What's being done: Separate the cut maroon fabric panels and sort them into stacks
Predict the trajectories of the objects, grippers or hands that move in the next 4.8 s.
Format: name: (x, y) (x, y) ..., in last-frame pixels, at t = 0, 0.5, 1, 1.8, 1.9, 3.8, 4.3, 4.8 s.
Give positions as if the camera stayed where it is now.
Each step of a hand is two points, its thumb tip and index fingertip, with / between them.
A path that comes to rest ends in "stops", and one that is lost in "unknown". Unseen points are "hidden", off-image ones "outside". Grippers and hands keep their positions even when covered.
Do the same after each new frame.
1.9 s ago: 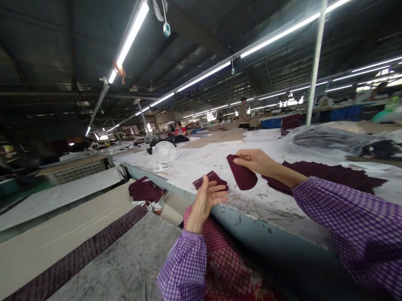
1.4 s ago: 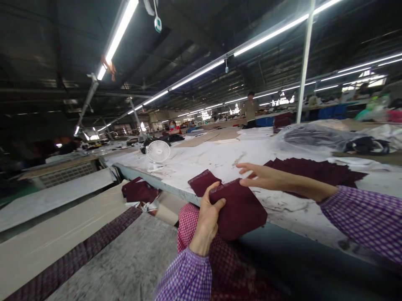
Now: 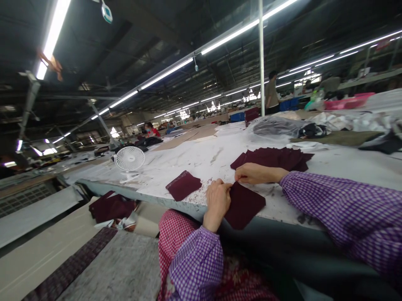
maroon fabric panel: (183, 186) (183, 186) (183, 186) (183, 186) (183, 186) (183, 186) (193, 178) (202, 187)
left hand: (229, 188)/(234, 186) (229, 187)/(235, 187) (229, 188)/(236, 187) (220, 191)/(225, 190) (220, 191)/(226, 191) (174, 187)/(165, 180) (183, 180)/(179, 174) (190, 183)/(188, 186)
right hand: (241, 180)/(238, 183) (239, 181)/(240, 185) (242, 177)/(237, 181) (245, 185)/(230, 191) (244, 185)/(228, 191) unknown

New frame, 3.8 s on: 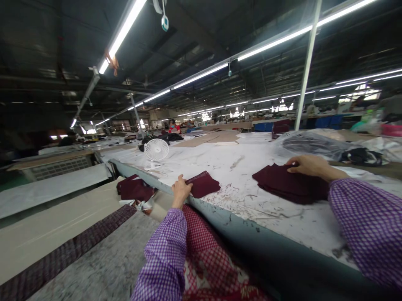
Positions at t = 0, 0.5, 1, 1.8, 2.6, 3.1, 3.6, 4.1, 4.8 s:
maroon fabric panel: (203, 184) (215, 180) (223, 190) (227, 187) (227, 187) (237, 216) (258, 225) (263, 220) (263, 221)
maroon fabric panel: hidden hidden hidden (221, 200) (220, 194) (209, 189) stops
left hand: (191, 184)/(185, 175) (204, 179)/(201, 173) (212, 183)/(208, 186) (207, 184)/(205, 178) (212, 174)/(215, 182) (227, 198)/(223, 185) (242, 198)/(241, 194) (249, 199)/(253, 197) (250, 199)/(256, 199)

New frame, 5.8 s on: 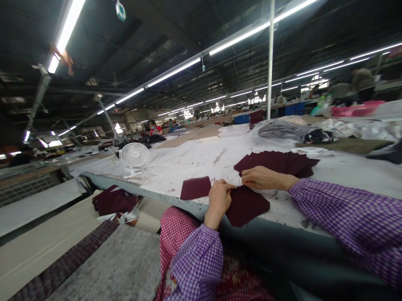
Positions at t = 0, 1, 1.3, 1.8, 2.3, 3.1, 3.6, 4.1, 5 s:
maroon fabric panel: (246, 206) (244, 204) (244, 205) (243, 205) (243, 204) (243, 205) (245, 201) (261, 169) hidden
maroon fabric panel: (195, 188) (195, 188) (195, 188) (195, 188) (195, 188) (195, 188) (197, 190) (225, 192) (242, 205)
left hand: (229, 189)/(235, 187) (221, 189)/(226, 189) (221, 189)/(225, 193) (215, 192)/(219, 190) (213, 192)/(219, 193) (198, 194)/(195, 188) (184, 199)/(190, 197) (220, 202)/(226, 198) (211, 183)/(211, 177)
right hand: (245, 182)/(248, 187) (250, 187)/(241, 193) (253, 187)/(241, 193) (243, 187)/(227, 191) (244, 186)/(230, 192) (235, 188)/(219, 193) (233, 192)/(232, 192) (258, 157)/(259, 157) (245, 189)/(225, 169)

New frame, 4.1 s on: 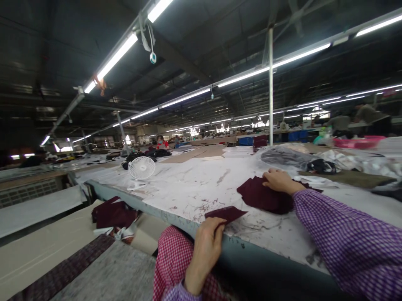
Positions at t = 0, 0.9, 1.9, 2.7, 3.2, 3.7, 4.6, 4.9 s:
maroon fabric panel: (225, 215) (242, 230) (246, 235) (246, 236) (245, 234) (242, 235) (238, 235) (238, 234)
left hand: (220, 225)/(227, 221) (212, 204)/(213, 198) (236, 211)/(241, 212) (237, 211)/(243, 213) (234, 212)/(240, 214) (222, 214)/(227, 218) (214, 216)/(217, 218) (213, 217)/(216, 219)
right hand: (260, 182)/(260, 182) (246, 214)/(227, 191) (248, 207)/(244, 210) (248, 210)/(245, 212) (244, 210)/(240, 214) (249, 213)/(232, 217) (241, 213)/(225, 218) (241, 213)/(225, 218)

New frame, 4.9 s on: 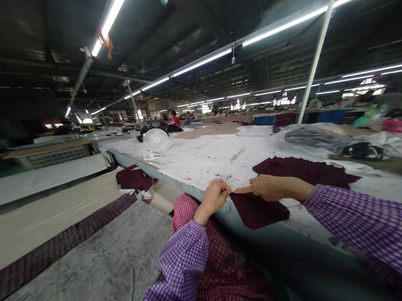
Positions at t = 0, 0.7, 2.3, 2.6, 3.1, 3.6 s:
pile of maroon fabric panels: (305, 173) (305, 173) (305, 173) (305, 173) (294, 180) hidden
left hand: (228, 191)/(231, 193) (232, 195)/(236, 193) (225, 191)/(229, 197) (225, 191)/(231, 191) (252, 174)/(243, 165) unknown
right hand: (259, 190)/(240, 193) (252, 195)/(243, 187) (221, 186)/(215, 186) (242, 169)/(239, 164) (305, 158)/(316, 166) unknown

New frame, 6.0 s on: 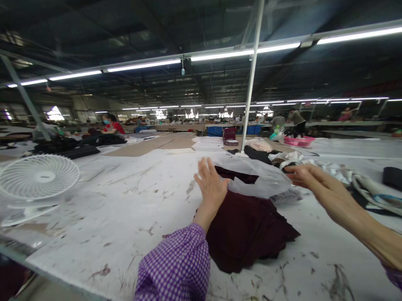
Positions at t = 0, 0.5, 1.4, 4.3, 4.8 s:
pile of maroon fabric panels: (247, 228) (246, 227) (239, 225) hidden hidden
translucent plastic bag: (254, 177) (253, 172) (253, 172) (207, 177) (214, 171)
left hand: (226, 176)/(211, 156) (236, 206)/(236, 186) (224, 207)/(227, 194) (212, 219)/(202, 200) (212, 205)/(213, 202)
right hand: (296, 166)/(285, 171) (261, 203)/(257, 207) (251, 219)/(241, 193) unknown

